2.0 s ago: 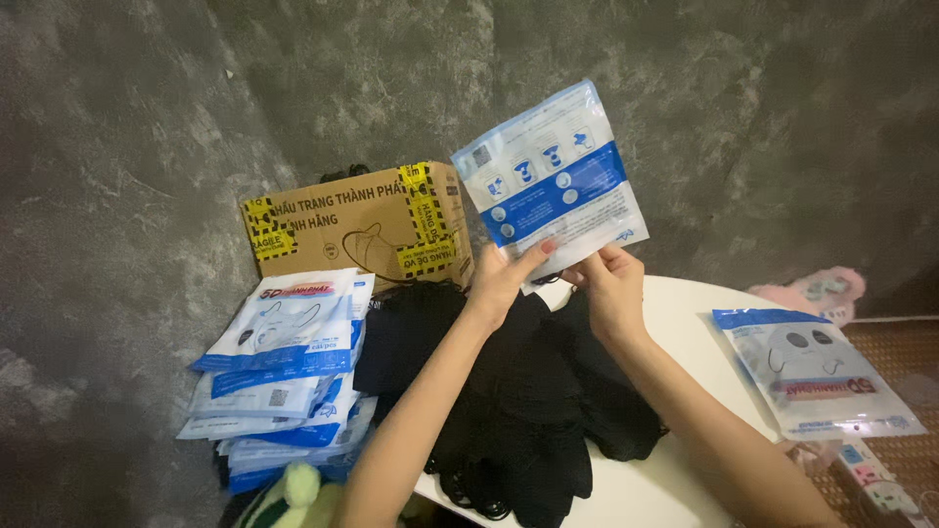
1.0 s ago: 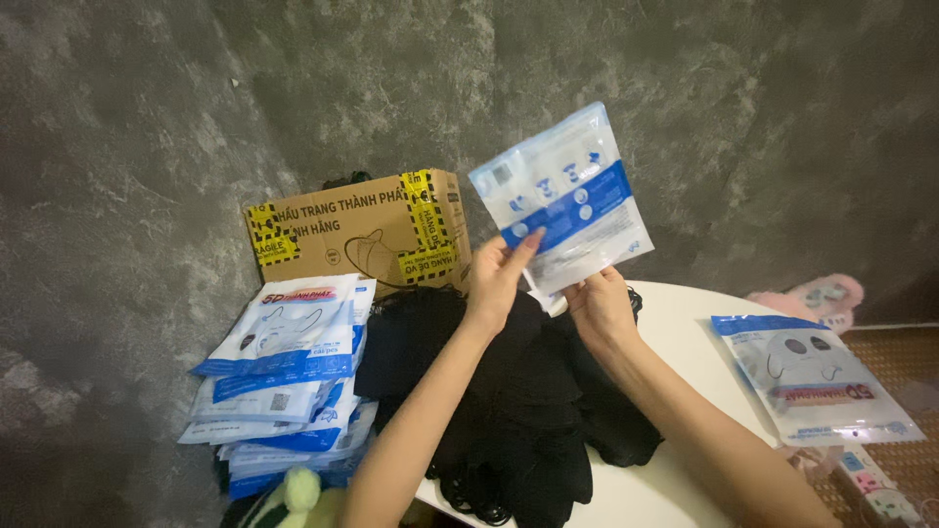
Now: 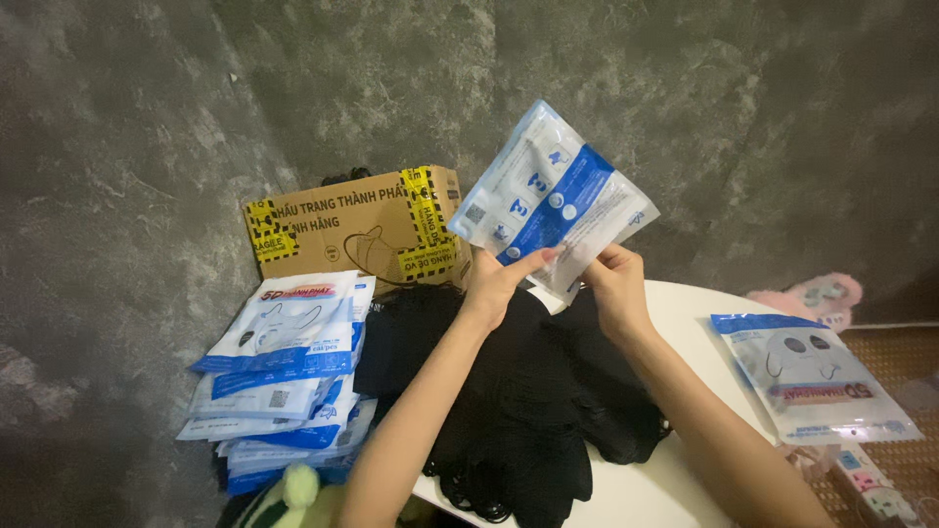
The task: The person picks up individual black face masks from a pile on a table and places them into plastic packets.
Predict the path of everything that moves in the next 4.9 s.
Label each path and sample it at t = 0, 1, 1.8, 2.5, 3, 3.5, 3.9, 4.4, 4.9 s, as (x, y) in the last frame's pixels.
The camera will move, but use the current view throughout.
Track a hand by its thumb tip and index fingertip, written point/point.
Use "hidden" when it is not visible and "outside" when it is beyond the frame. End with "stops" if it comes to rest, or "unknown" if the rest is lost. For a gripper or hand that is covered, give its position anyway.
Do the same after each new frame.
blue and white plastic mask packet: (553, 201) (749, 220) (800, 367) (821, 374) stops
stack of black face masks: hidden hidden hidden (500, 315) (556, 250) (553, 259) (538, 257) (482, 235) (487, 239)
left hand: (578, 241)/(541, 236) (562, 300)/(555, 295) (562, 309)/(541, 311) (512, 313)/(504, 293) (511, 251)/(510, 253) (536, 258)/(537, 249) (519, 248)/(525, 267) (446, 221)/(450, 210) (448, 226)/(454, 214)
right hand: (568, 247)/(568, 243) (758, 244)/(756, 218) (794, 434)/(800, 350) (526, 338)/(529, 258) (570, 269)/(567, 286) (576, 251)/(569, 257) (570, 262)/(561, 275) (524, 404)/(499, 333) (532, 361)/(506, 345)

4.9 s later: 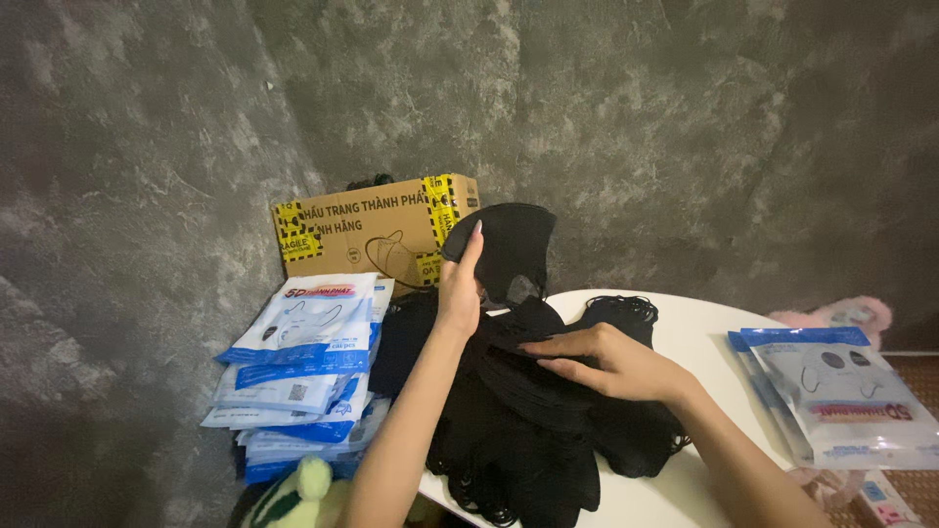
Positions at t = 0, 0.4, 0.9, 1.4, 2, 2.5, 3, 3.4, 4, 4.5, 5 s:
stack of black face masks: (505, 246) (514, 248) (533, 266) (506, 243) (489, 239) (520, 262) (525, 268) (488, 242) (479, 241) (525, 259) (513, 252)
left hand: (468, 231)/(474, 220) (486, 234)/(493, 220) (505, 260)/(516, 257) (489, 244)/(482, 242) (469, 226)/(459, 218) (500, 244)/(504, 230) (520, 251)/(517, 235) (463, 220)/(467, 234) (445, 227)/(446, 219) (500, 241)/(506, 226) (507, 245)/(501, 237)
right hand: (545, 367)/(520, 351) (549, 358)/(527, 361) (582, 219)/(585, 228) (591, 237)/(584, 234) (527, 361)/(514, 344) (571, 255)/(568, 265) (545, 223)/(572, 217) (516, 382)/(512, 332) (537, 358)/(527, 351) (543, 234)/(564, 232) (547, 211)/(570, 192)

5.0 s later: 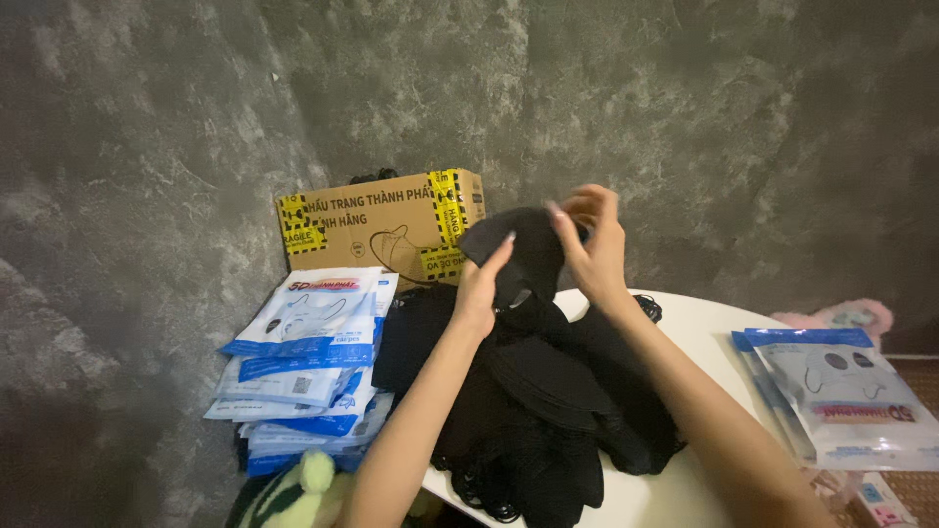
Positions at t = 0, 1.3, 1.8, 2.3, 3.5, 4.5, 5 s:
stack of black face masks: (519, 252) (502, 241) (532, 267) (496, 236) (513, 232) (510, 235) (530, 247)
single black face mask: hidden hidden hidden hidden (574, 251) (608, 191) (540, 248)
left hand: (514, 245)/(506, 236) (485, 236)/(481, 226) (512, 248)/(517, 243) (483, 215)/(476, 231) (503, 210)/(500, 207) (495, 216)/(486, 222) (518, 233)/(515, 221)
right hand: (555, 211)/(579, 193) (546, 369)/(526, 353) (545, 236)/(561, 238) (533, 286)/(545, 276) (563, 232)/(600, 252) (627, 161)/(646, 189) (531, 228)/(564, 214)

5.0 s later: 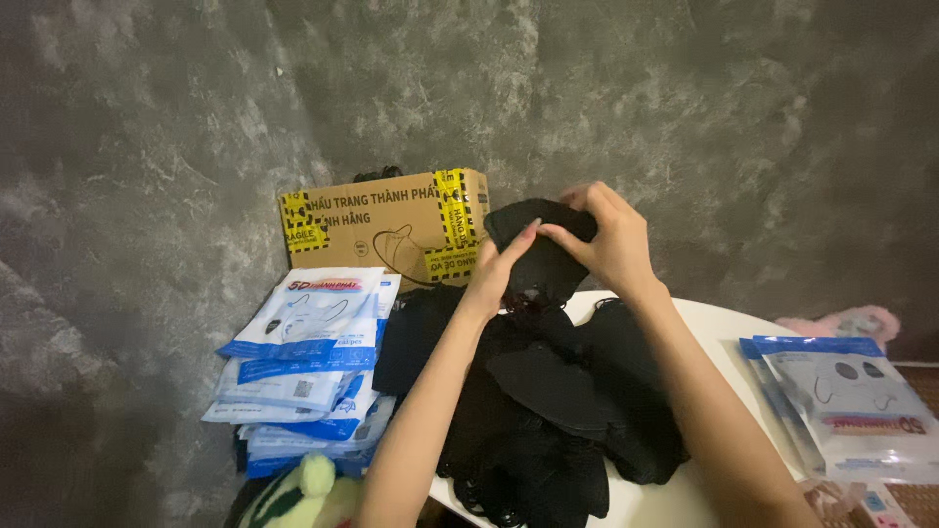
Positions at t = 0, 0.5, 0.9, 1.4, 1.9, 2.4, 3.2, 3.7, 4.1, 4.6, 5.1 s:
stack of black face masks: (540, 248) (531, 233) (534, 233) (550, 256) (526, 232) (526, 233) (553, 269) (536, 229) (557, 199) (543, 219) (567, 242)
left hand: (528, 234)/(523, 221) (497, 203)/(500, 201) (505, 208)/(503, 200) (526, 225)/(543, 213) (490, 207)/(492, 195) (488, 209)/(486, 198) (539, 260)/(540, 228) (520, 211)/(518, 197) (547, 185)/(530, 105) (519, 173)/(543, 155) (540, 184)/(509, 185)
right hand: (542, 229)/(576, 216) (498, 421)/(554, 372) (524, 370)/(539, 373) (558, 224)/(580, 218) (552, 277)/(564, 256) (494, 399)/(551, 373) (552, 234)/(576, 226) (590, 183)/(603, 167) (581, 196)/(564, 201) (568, 199)/(544, 196) (581, 215)/(585, 210)

